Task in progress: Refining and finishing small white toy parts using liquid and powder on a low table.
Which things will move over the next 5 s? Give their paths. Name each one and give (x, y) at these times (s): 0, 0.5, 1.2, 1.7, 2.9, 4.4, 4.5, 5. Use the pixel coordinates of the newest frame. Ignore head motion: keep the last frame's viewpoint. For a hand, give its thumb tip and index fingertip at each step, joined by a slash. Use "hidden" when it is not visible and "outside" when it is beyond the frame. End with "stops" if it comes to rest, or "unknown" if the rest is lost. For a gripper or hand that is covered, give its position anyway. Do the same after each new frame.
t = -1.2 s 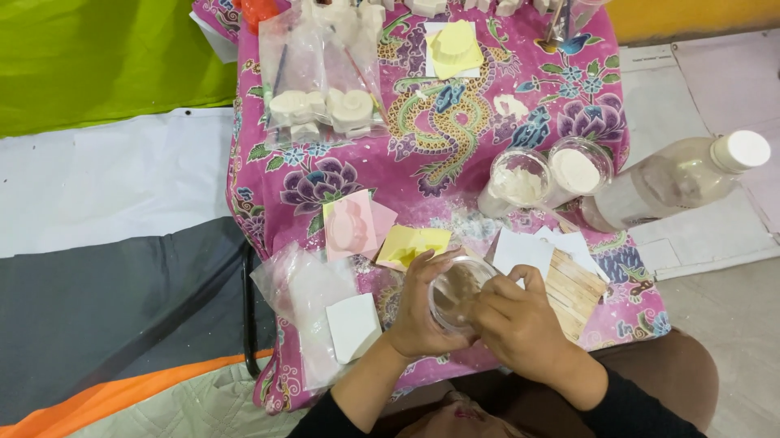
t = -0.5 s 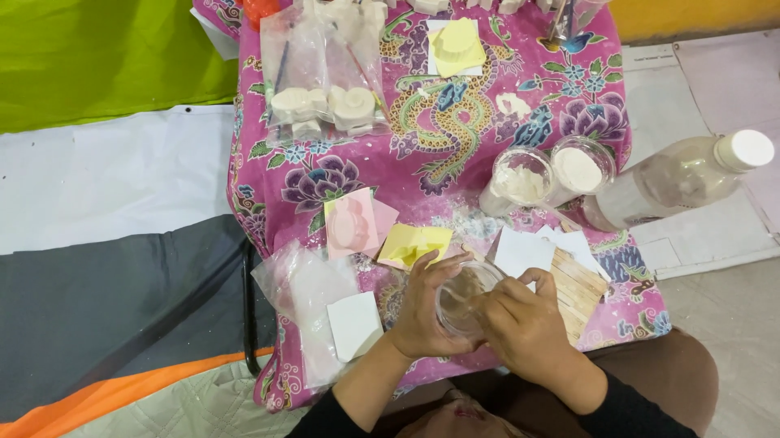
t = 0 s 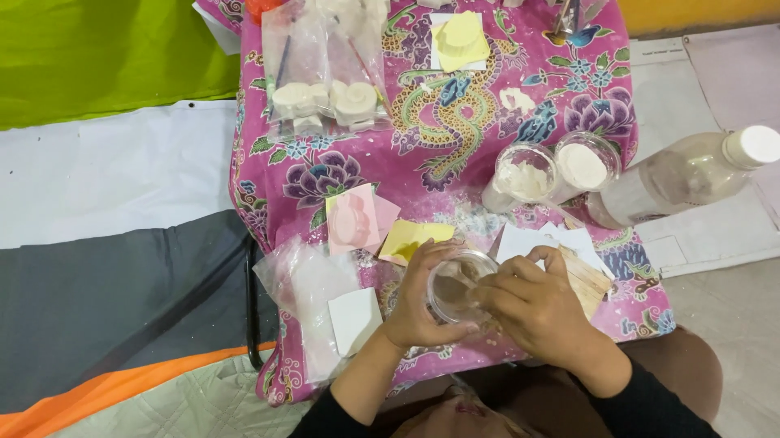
clear plastic mixing cup: (461, 288) (464, 293) (468, 293) (471, 295) (474, 296) (473, 278) (476, 280) (479, 285)
small stirring stick: (467, 290) (470, 294) (475, 297) (480, 302) (483, 292) (484, 263) (480, 271) (495, 282)
left hand: (472, 327)/(457, 252) (478, 331)/(467, 259) (484, 330)/(467, 260) (487, 332)/(467, 260) (490, 332)/(471, 265) (493, 306)/(474, 248) (494, 306)/(477, 249) (502, 312)/(479, 251)
right hand: (486, 301)/(472, 294) (475, 318)/(468, 302) (479, 312)/(481, 303) (499, 311)/(487, 305) (482, 316)/(479, 317) (493, 260)/(494, 266) (491, 268)/(496, 277) (504, 279)/(500, 280)

